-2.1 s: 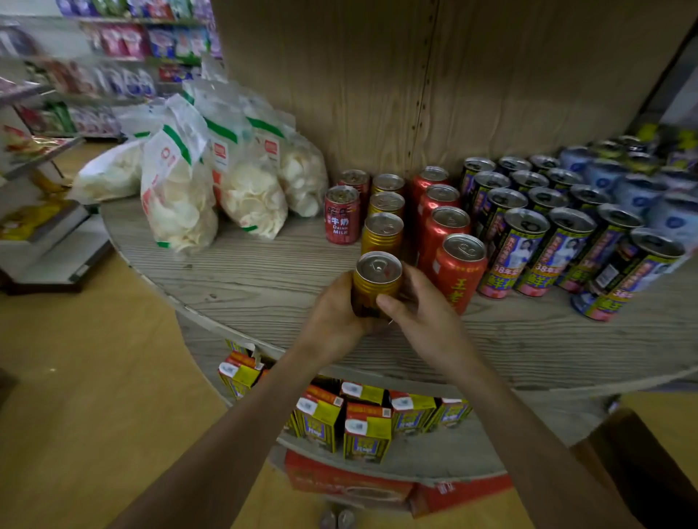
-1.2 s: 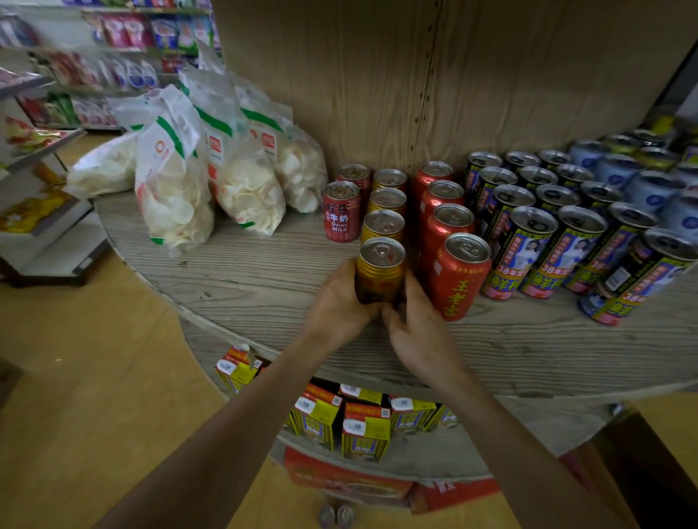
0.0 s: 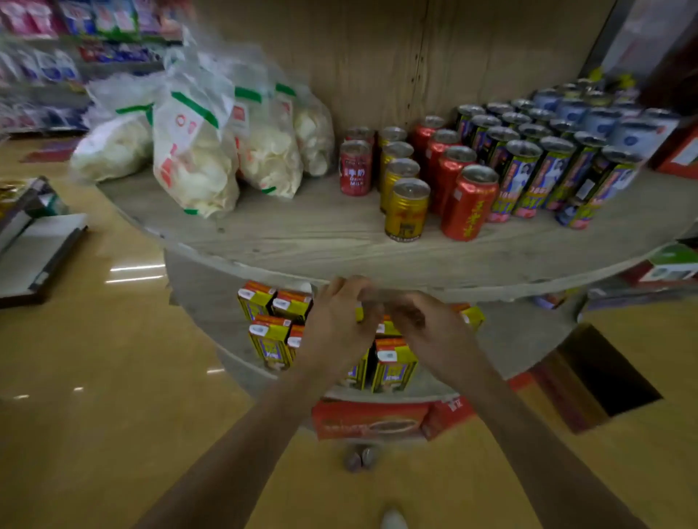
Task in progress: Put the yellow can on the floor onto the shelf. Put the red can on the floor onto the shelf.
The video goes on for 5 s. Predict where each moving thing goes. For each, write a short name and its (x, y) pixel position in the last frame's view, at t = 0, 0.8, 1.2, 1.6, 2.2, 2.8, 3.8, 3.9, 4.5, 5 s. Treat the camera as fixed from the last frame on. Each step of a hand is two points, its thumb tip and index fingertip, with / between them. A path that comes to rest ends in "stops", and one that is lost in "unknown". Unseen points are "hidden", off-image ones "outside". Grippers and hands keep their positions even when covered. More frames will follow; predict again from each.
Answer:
red milk drink can: (369, 457) (369, 457) (369, 457) (369, 457) (367, 459) (372, 467) (374, 468) (374, 467) (377, 469) (385, 505)
left hand: (377, 303)/(371, 290) (385, 462)/(375, 429) (379, 488)/(369, 457) (372, 489)/(364, 462) (372, 490)/(367, 466) (368, 488)/(361, 462) (387, 482)/(378, 466) (386, 481)/(378, 464) (387, 483)/(384, 472) (396, 523)/(390, 512)
right hand: (390, 311)/(385, 306) (403, 460)/(406, 428) (394, 490)/(398, 466) (380, 482)/(382, 461) (365, 471)/(365, 446) (374, 461)/(370, 445) (381, 453)/(373, 449) (382, 453)/(374, 448) (382, 456)/(375, 453) (391, 491)/(386, 487)

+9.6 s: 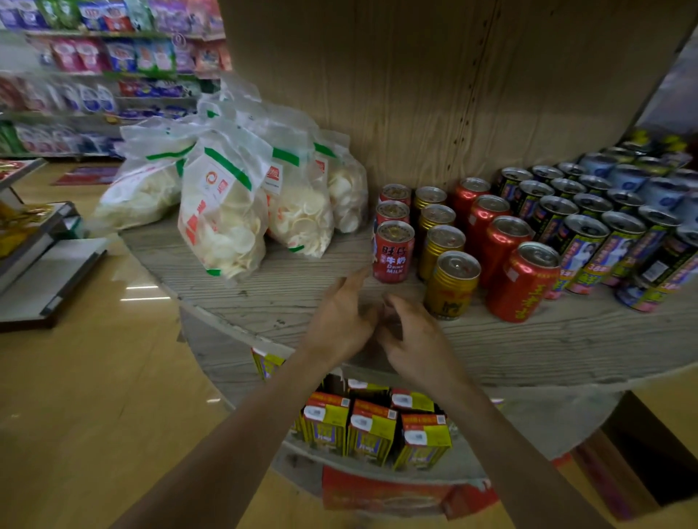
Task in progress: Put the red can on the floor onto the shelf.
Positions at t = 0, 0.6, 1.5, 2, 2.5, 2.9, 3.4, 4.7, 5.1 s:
left hand: (376, 308)/(369, 270) (329, 445)/(332, 421) outside outside outside outside outside outside outside
right hand: (377, 325)/(382, 293) (353, 455)/(352, 427) outside outside outside/(363, 519) outside/(359, 526) outside/(360, 526) outside outside

